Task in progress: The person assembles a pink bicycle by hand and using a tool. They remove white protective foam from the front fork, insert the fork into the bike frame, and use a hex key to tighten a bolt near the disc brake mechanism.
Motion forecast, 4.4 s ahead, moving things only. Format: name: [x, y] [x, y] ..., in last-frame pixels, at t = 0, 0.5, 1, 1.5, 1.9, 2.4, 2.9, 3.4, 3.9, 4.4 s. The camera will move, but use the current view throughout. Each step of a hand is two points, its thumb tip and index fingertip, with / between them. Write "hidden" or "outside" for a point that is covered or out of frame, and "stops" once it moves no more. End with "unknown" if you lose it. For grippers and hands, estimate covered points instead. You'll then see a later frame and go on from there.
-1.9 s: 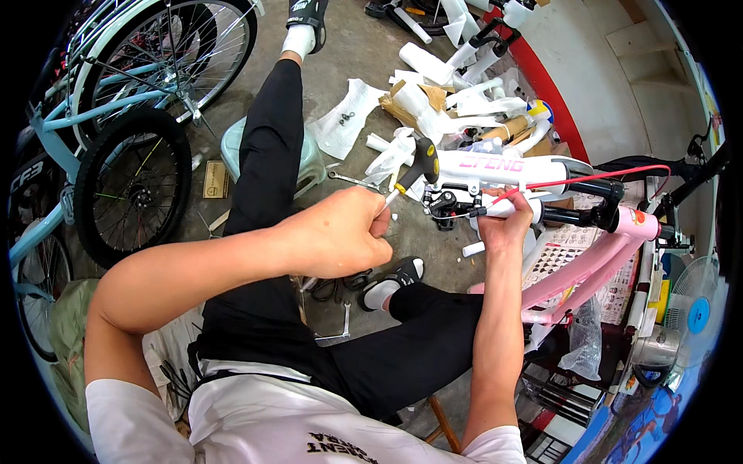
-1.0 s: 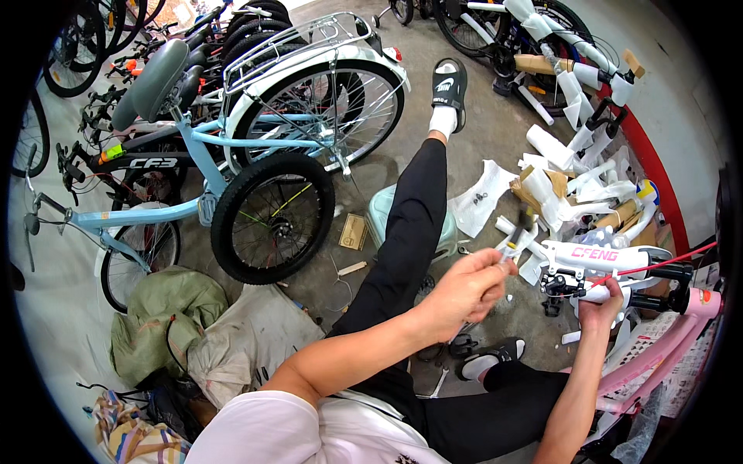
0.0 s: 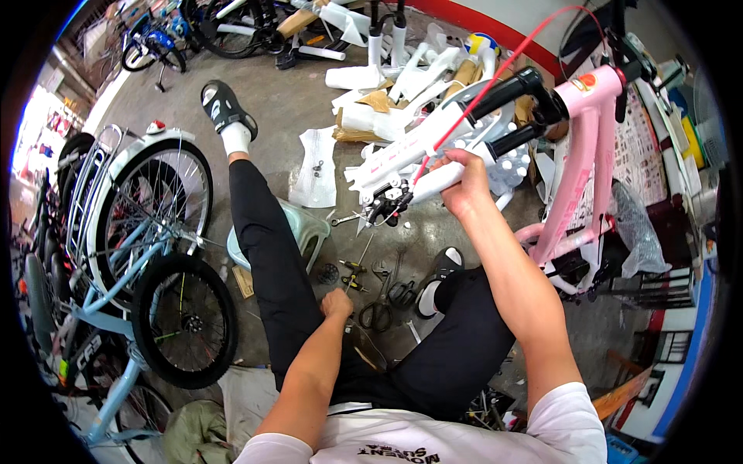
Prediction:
pink bicycle with white fork: [584, 99] [575, 99] [571, 97] [575, 153] [566, 186] [556, 194] [557, 209] [555, 221] [556, 205] [561, 217]
left hand: [347, 299]/[340, 295] [415, 266]/[419, 261] [410, 175]/[396, 171] [470, 93]/[451, 80] [441, 105]/[420, 106] [388, 175]/[381, 175] [388, 171]/[382, 175] [397, 165]/[380, 164] [437, 100]/[416, 91] [478, 84]/[447, 78]
right hand: [449, 152]/[450, 152] [443, 153]/[443, 151] [437, 150]/[439, 149] [438, 145]/[438, 145] [432, 141]/[433, 144] [430, 141]/[431, 143] [431, 143]/[431, 144] [428, 142]/[428, 144] [431, 142]/[432, 143] [434, 143]/[434, 146]

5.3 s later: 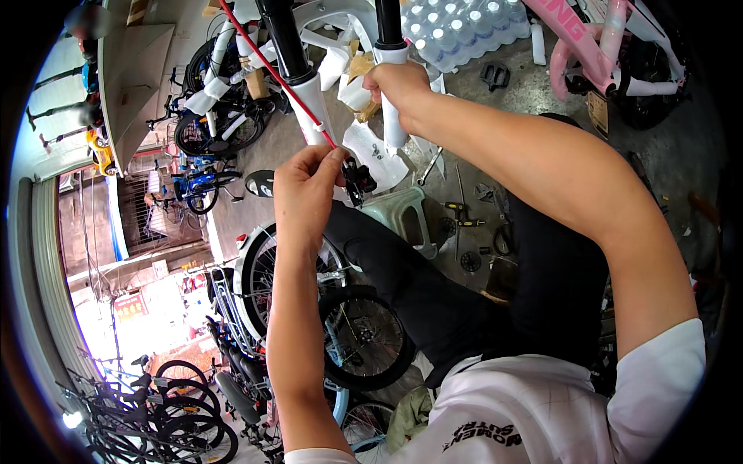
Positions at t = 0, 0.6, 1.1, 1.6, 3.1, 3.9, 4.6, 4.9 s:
pink bicycle with white fork: [550, 12] [562, 25] [575, 35] [552, 24] outside outside outside [407, 50]
left hand: [339, 155]/[342, 162] [340, 160]/[342, 168] [340, 158]/[342, 163] [315, 210]/[320, 203] [402, 190]/[403, 187] unknown
right hand: [367, 85]/[372, 84] [363, 87]/[368, 88] [363, 83]/[368, 83] [361, 75]/[361, 78] [394, 73]/[396, 69] [371, 101]/[376, 102] [394, 118]/[407, 105] [383, 127]/[391, 115]

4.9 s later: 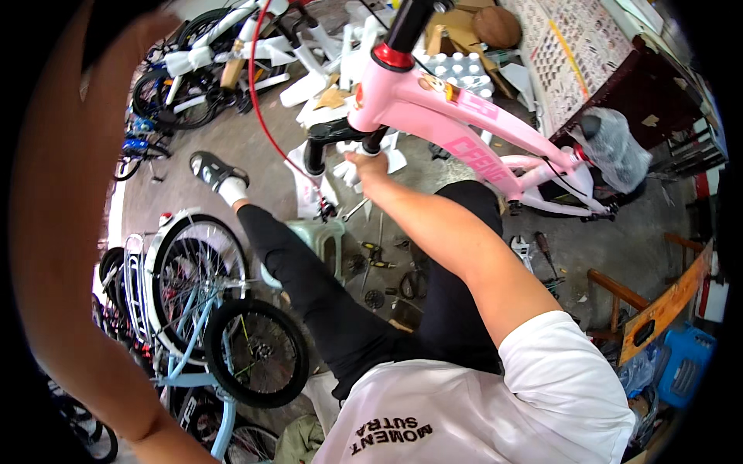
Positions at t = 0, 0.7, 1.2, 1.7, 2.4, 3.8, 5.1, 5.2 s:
pink bicycle with white fork: [392, 102] [415, 177] [420, 171] [426, 194] [408, 164] [386, 162] [378, 141] [379, 141]
left hand: [150, 32]/outside [349, 289]/[320, 260] [355, 275]/[337, 248] [367, 332]/[347, 303] [366, 269]/[346, 244] [352, 247]/[344, 219] [359, 247]/[354, 218] [359, 248]/[354, 218]
right hand: [344, 157]/[353, 150] [418, 168]/[430, 159] [402, 181]/[412, 171] [393, 215]/[401, 199] [386, 180]/[400, 167] [390, 122]/[402, 105] [346, 190]/[307, 180] [347, 190]/[308, 181]

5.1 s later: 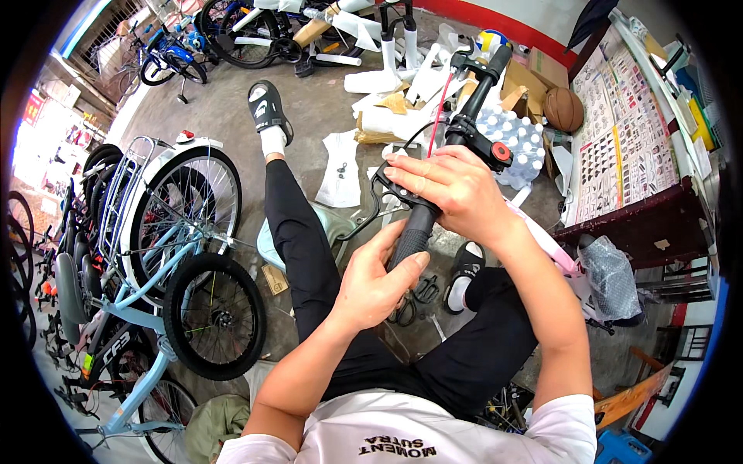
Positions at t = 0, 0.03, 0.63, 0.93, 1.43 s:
pink bicycle with white fork: [482, 168] [482, 169] [475, 187] stops
right hand: [424, 197]/[399, 170] [424, 198]/[398, 171] [497, 89]/[472, 59] [492, 77]/[461, 59] [489, 75]/[474, 52]

